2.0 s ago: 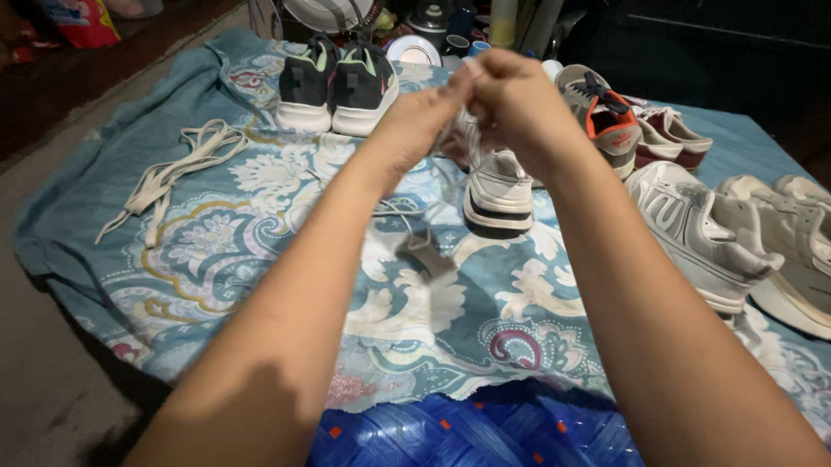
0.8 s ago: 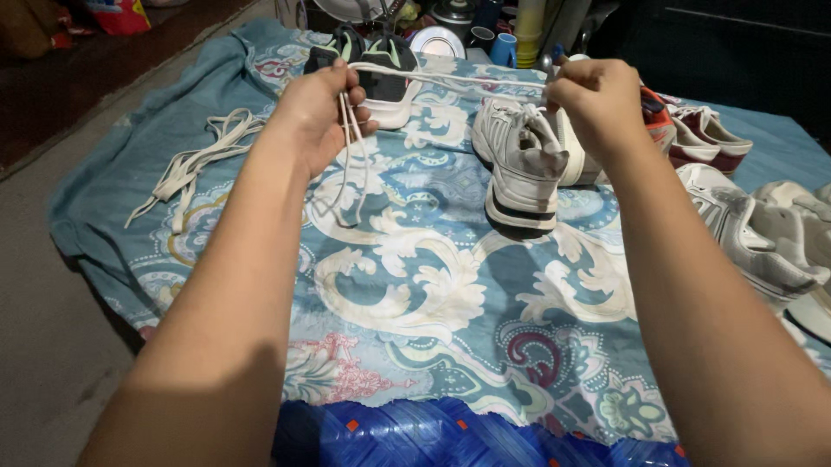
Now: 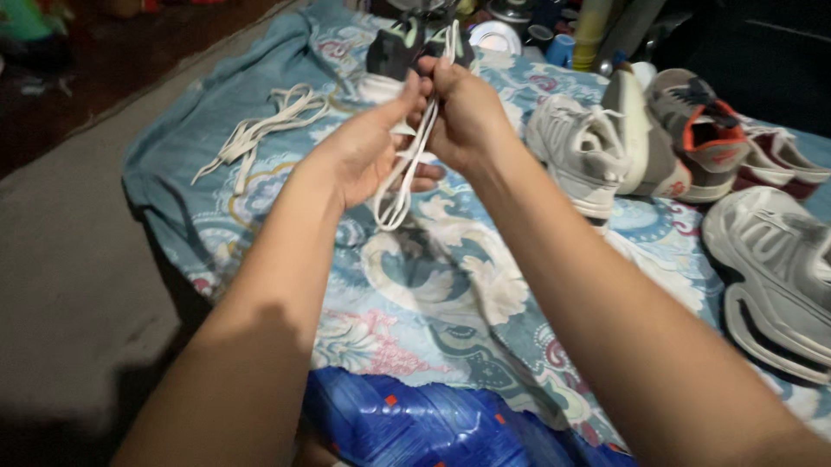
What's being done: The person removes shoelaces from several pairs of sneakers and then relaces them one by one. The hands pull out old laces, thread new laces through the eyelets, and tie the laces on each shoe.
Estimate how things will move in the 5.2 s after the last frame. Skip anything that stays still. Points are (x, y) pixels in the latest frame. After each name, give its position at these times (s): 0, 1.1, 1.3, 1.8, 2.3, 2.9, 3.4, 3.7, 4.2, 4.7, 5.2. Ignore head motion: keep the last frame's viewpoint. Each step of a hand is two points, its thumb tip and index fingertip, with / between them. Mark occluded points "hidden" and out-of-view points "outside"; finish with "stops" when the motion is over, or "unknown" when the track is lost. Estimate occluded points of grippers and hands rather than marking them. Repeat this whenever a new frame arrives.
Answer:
white shoelace: (418, 140) (344, 156) (374, 144) (353, 165) stops
white and silver sneaker: (578, 156) (578, 156) (578, 156) (592, 166) (625, 156) (696, 174) (686, 178) (671, 180) (686, 186) (696, 178) (692, 176)
white shoelace: (591, 121) (591, 121) (591, 121) (591, 121) (627, 123) (724, 145) (725, 150) (720, 140) (735, 162) (705, 146) (725, 142)
left hand: (409, 86)/(424, 122) (325, 191)/(324, 176) (360, 185)/(356, 167) (576, 132)/(552, 123) (578, 153)/(575, 149) (693, 129)/(695, 119) (699, 148)/(698, 139) (686, 127)/(681, 124) (711, 156)/(705, 147) (657, 60)/(658, 117) (676, 178)/(672, 110)
right hand: (442, 60)/(422, 66) (361, 168)/(347, 133) (404, 168)/(393, 137) (644, 133)/(646, 133) (633, 154)/(639, 158) (693, 182)/(707, 178) (716, 157)/(718, 161) (709, 157)/(716, 160) (793, 172)/(777, 173) (781, 194)/(808, 180) (746, 146)/(741, 148)

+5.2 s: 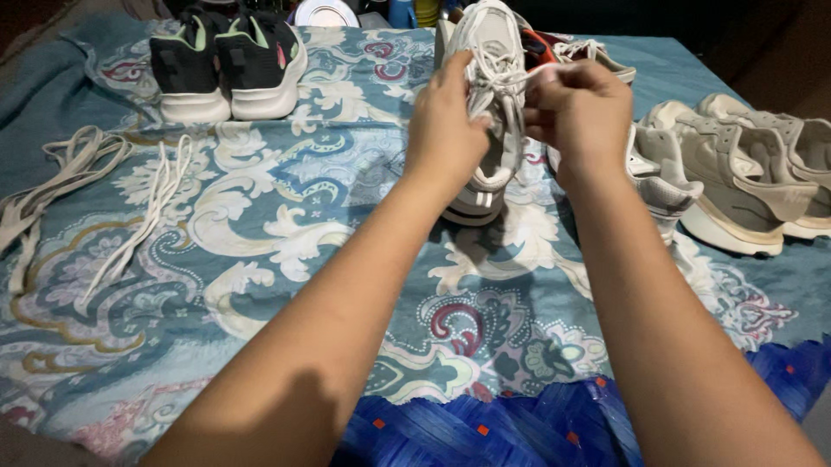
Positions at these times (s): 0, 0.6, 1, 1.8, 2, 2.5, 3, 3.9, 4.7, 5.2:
white shoelace: (506, 78) (518, 76) (512, 93) (528, 89) (523, 91) (499, 81) (475, 78) (499, 75) (512, 83) (514, 88)
left hand: (495, 120)/(466, 56) (480, 126)/(489, 79) (495, 115)/(504, 94) (514, 104)/(520, 88) (495, 109)/(502, 97) (478, 77)/(474, 106) (358, 50)/(364, 50) (494, 115)/(464, 102) (474, 101)/(459, 100) (473, 103)/(458, 105)
right hand: (535, 74)/(534, 76) (704, 60)/(701, 58) (515, 140)/(572, 78) (524, 109)/(539, 114) (534, 104)/(540, 118) (526, 105)/(535, 120) (530, 104)/(540, 118) (503, 102)/(512, 92) (614, 62)/(589, 84) (622, 71)/(594, 94)

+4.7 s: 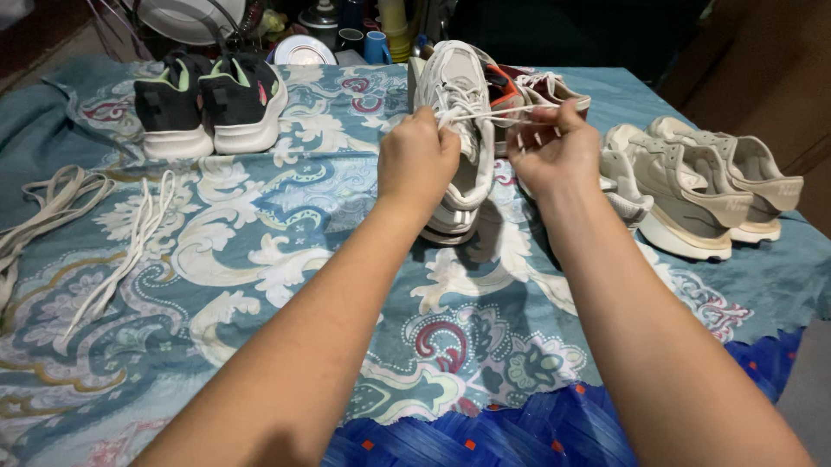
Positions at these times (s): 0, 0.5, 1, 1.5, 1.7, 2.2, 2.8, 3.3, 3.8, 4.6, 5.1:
white shoelace: (478, 113) (481, 116) (466, 110) (463, 104) (476, 109) (472, 104) (444, 109) (477, 107) (464, 99) stops
left hand: (446, 129)/(432, 128) (445, 131)/(432, 133) (447, 130)/(436, 133) (461, 115)/(444, 112) (481, 133)/(475, 116) (485, 127)/(478, 115) (354, 86)/(355, 119) (470, 129)/(470, 106) (426, 90)/(417, 90) (452, 118)/(435, 132) (455, 118)/(440, 128)
right hand: (568, 91)/(548, 111) (577, 98)/(554, 119) (501, 124)/(503, 120) (481, 135)/(499, 136) (485, 128)/(496, 136) (499, 127)/(512, 141) (502, 129)/(513, 139) (490, 127)/(506, 139) (501, 126)/(516, 137) (514, 94)/(523, 100) (478, 120)/(485, 113)

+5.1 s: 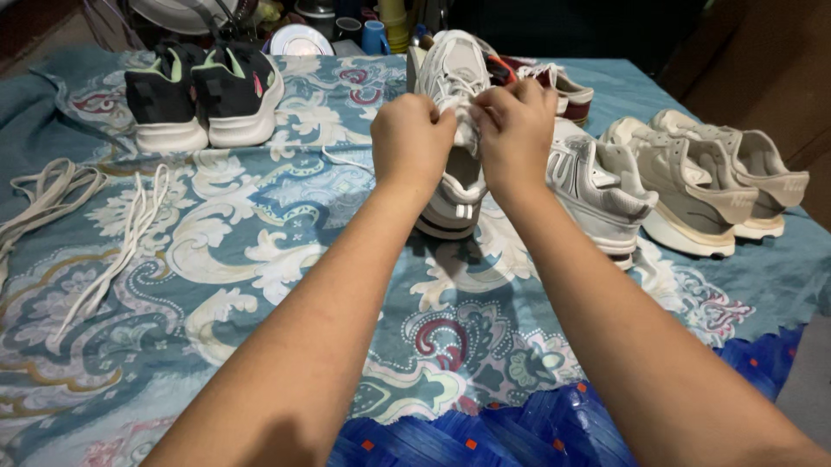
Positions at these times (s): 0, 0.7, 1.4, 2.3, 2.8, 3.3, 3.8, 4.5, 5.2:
left hand: (452, 111)/(436, 121) (455, 113)/(439, 122) (446, 117)/(437, 128) (446, 118)/(437, 129) (469, 83)/(454, 70) (461, 89)/(452, 83) (456, 78)/(449, 86) (457, 97)/(444, 92) (407, 115)/(415, 126)
right hand: (476, 113)/(483, 106) (494, 104)/(499, 97) (503, 88)/(514, 86) (525, 108)/(533, 115) (477, 129)/(497, 132) (497, 126)/(509, 132) (494, 125)/(507, 131) stops

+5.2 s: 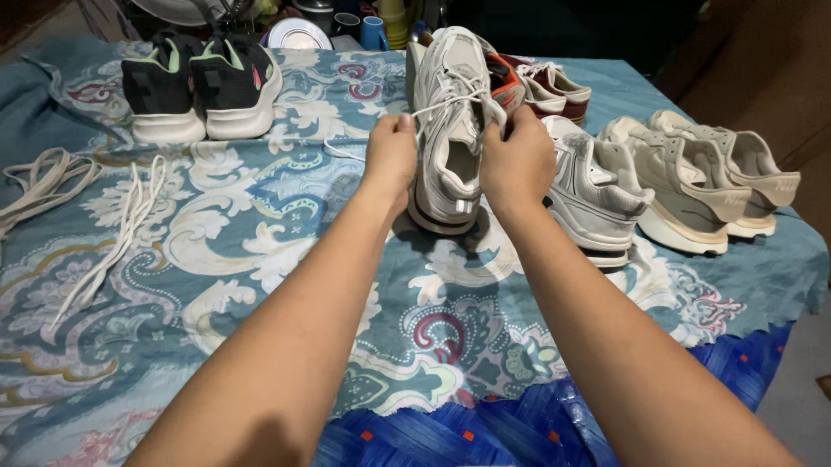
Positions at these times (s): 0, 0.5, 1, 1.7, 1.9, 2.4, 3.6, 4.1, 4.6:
white shoelace: (449, 97) (447, 96) (458, 90) (447, 94) (459, 90) (464, 87) (454, 89) (461, 90) (465, 88)
left hand: (408, 111)/(416, 123) (400, 95)/(400, 110) (447, 90)/(440, 98) (402, 92)/(397, 112) (448, 94)/(433, 106) (469, 96)/(449, 93) (449, 115)/(429, 114) (450, 115)/(435, 126) (451, 116)/(435, 129)
right hand: (491, 122)/(505, 130) (492, 122)/(509, 128) (489, 122)/(505, 126) (489, 121)/(506, 127) (488, 120)/(505, 124) (491, 121)/(509, 125) (484, 116)/(479, 92) (513, 81)/(502, 84) (505, 81)/(504, 87)

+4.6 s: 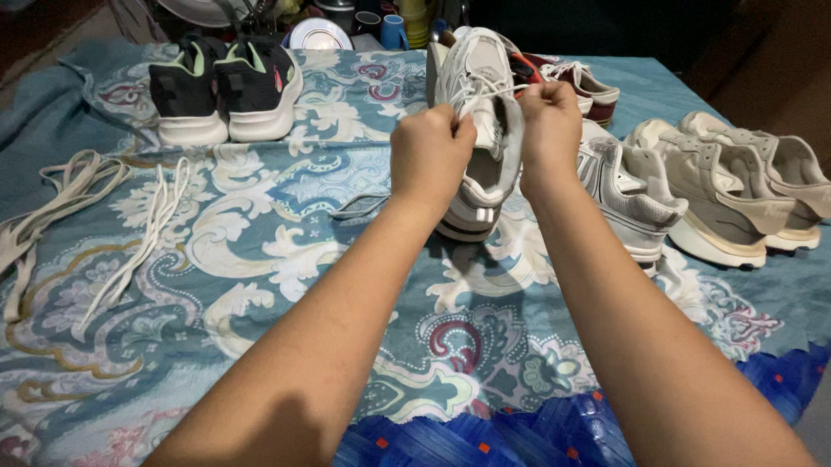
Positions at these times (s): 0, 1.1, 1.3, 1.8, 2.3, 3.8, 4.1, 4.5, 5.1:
white shoelace: (486, 90) (485, 92) (483, 89) (481, 94) (476, 92) (497, 87) (470, 88) (470, 84) (459, 87)
left hand: (471, 119)/(454, 131) (468, 120)/(455, 133) (468, 119)/(455, 131) (469, 119)/(456, 132) (467, 120)/(454, 131) (482, 93)/(481, 87) (447, 67)/(458, 71) (427, 56)/(438, 65) (426, 72)/(437, 90)
right hand: (527, 83)/(526, 89) (530, 88)/(530, 92) (505, 99)/(512, 88) (514, 102)/(522, 91) (507, 99)/(518, 93) (508, 115)/(522, 126) stops

